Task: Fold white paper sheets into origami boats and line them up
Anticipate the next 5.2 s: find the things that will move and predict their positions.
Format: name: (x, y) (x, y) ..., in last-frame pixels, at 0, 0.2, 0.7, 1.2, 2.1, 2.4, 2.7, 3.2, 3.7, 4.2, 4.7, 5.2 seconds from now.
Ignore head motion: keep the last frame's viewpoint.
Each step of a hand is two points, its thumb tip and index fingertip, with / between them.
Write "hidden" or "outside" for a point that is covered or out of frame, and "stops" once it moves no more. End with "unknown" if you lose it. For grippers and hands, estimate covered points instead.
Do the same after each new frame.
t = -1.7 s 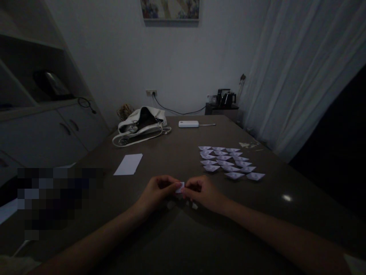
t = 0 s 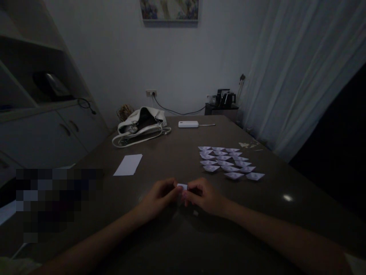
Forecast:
white origami paper boat: (182, 188) (181, 195) (181, 190) (182, 189) (181, 192) (184, 187) (183, 182) (182, 178) (181, 181) (181, 188) (181, 186) (182, 184)
left hand: (184, 187)/(179, 197) (184, 189)/(180, 202) (181, 184)/(177, 195) (180, 186)/(178, 191) (180, 190)/(181, 192) (178, 184)/(178, 186) (177, 178)/(175, 179) (173, 173)/(171, 175) (175, 177)/(176, 176) (178, 194)/(176, 193) (180, 187)/(175, 186) (182, 186)/(179, 189)
right hand: (180, 195)/(184, 204) (178, 200)/(180, 210) (179, 197)/(184, 204) (182, 186)/(182, 191) (185, 190)/(185, 191) (188, 182)/(189, 184) (192, 180)/(193, 182) (193, 177)/(194, 180) (184, 187)/(186, 188) (184, 192)/(187, 194) (185, 187)/(190, 188) (183, 187)/(187, 193)

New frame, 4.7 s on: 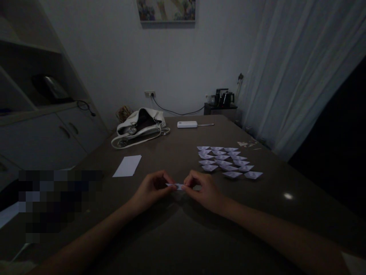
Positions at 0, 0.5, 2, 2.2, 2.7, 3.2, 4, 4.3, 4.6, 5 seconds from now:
left hand: (178, 187)/(172, 186) (179, 186)/(177, 190) (180, 190)/(174, 196) (178, 188)/(172, 194) (175, 182)/(174, 194) (179, 192)/(180, 193) (181, 196)/(179, 191) (181, 198)/(178, 191) (182, 199)/(178, 192) (181, 192)/(179, 189)
right hand: (183, 187)/(188, 188) (181, 187)/(184, 193) (180, 190)/(185, 195) (183, 181)/(184, 192) (184, 182)/(185, 188) (181, 186)/(180, 184) (178, 193)/(178, 188) (179, 193)/(178, 189) (179, 194)/(178, 189) (180, 190)/(179, 187)

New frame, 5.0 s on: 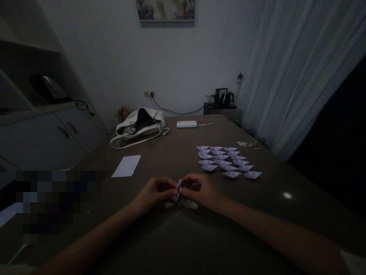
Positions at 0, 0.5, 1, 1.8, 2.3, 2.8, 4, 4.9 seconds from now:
left hand: (180, 192)/(178, 189) (180, 195)/(177, 190) (180, 195)/(177, 191) (180, 196)/(177, 198) (180, 196)/(177, 197) (182, 187)/(176, 192) (175, 183)/(179, 187) (178, 185)/(179, 192)

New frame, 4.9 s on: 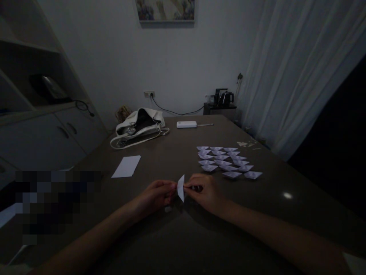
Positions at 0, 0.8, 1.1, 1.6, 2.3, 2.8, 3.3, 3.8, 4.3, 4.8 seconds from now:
white origami paper boat: (181, 188) (180, 186) (180, 188) (181, 190) (179, 190) (179, 191) (180, 192) (181, 193) (180, 197) (178, 196)
left hand: (178, 185)/(179, 192) (179, 184)/(178, 191) (178, 184)/(177, 192) (178, 186)/(178, 195) (180, 188)/(178, 194) (179, 188)/(178, 194) (181, 190)/(180, 194) (181, 191)/(180, 196) (180, 193)/(179, 199) (179, 189)/(176, 198)
right hand: (184, 189)/(181, 190) (183, 187)/(180, 185) (183, 191)/(179, 188) (184, 192)/(183, 193) (183, 183)/(184, 175) (182, 186)/(179, 179) (181, 190)/(186, 185) (183, 191)/(186, 186) (182, 182)/(180, 184) (183, 182)/(183, 184)

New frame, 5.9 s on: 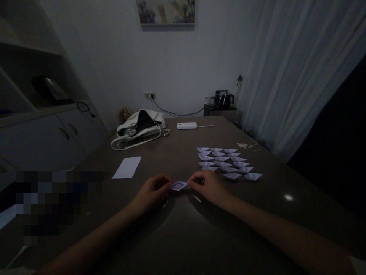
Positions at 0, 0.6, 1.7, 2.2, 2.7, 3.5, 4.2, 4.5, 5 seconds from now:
white origami paper boat: (179, 186) (179, 190) (179, 191) (180, 187) (180, 187) (180, 196) (181, 195) (181, 191) (180, 189)
left hand: (176, 184)/(173, 186) (177, 195)/(180, 190) (176, 191)/(180, 194) (180, 190)/(178, 189) (179, 187)/(179, 192) (177, 197)/(182, 198) (175, 196)/(177, 198) (177, 193)/(177, 195) (178, 188)/(179, 193)
right hand: (188, 182)/(187, 186) (189, 185)/(188, 189) (186, 192)/(181, 190) (183, 191)/(183, 177) (183, 191)/(179, 176) (181, 200)/(176, 183) (180, 197)/(188, 191) (180, 193)/(186, 189) (182, 189)/(185, 186)

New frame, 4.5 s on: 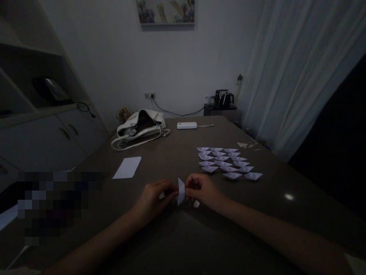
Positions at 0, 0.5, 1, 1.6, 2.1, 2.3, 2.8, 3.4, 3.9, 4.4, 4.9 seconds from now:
white origami paper boat: (181, 191) (181, 189) (176, 189) (177, 190) (178, 192) (179, 192) (192, 182) (211, 175) stops
left hand: (177, 193)/(177, 195) (179, 188)/(179, 193) (179, 195)/(181, 190) (175, 196)/(179, 191) (175, 197)/(180, 192) (175, 197)/(181, 191) (177, 196)/(181, 184) (178, 197)/(182, 186) (177, 196)/(183, 188) (176, 196)/(182, 188) (165, 180)/(166, 179)
right hand: (181, 193)/(187, 189) (182, 189)/(186, 186) (183, 182)/(185, 182) (187, 188)/(186, 191) (187, 190)/(187, 193) (188, 190)/(187, 192) (204, 179)/(202, 183) (221, 172)/(221, 175) (223, 173)/(223, 176) (223, 174)/(223, 176) (217, 150)/(224, 159)

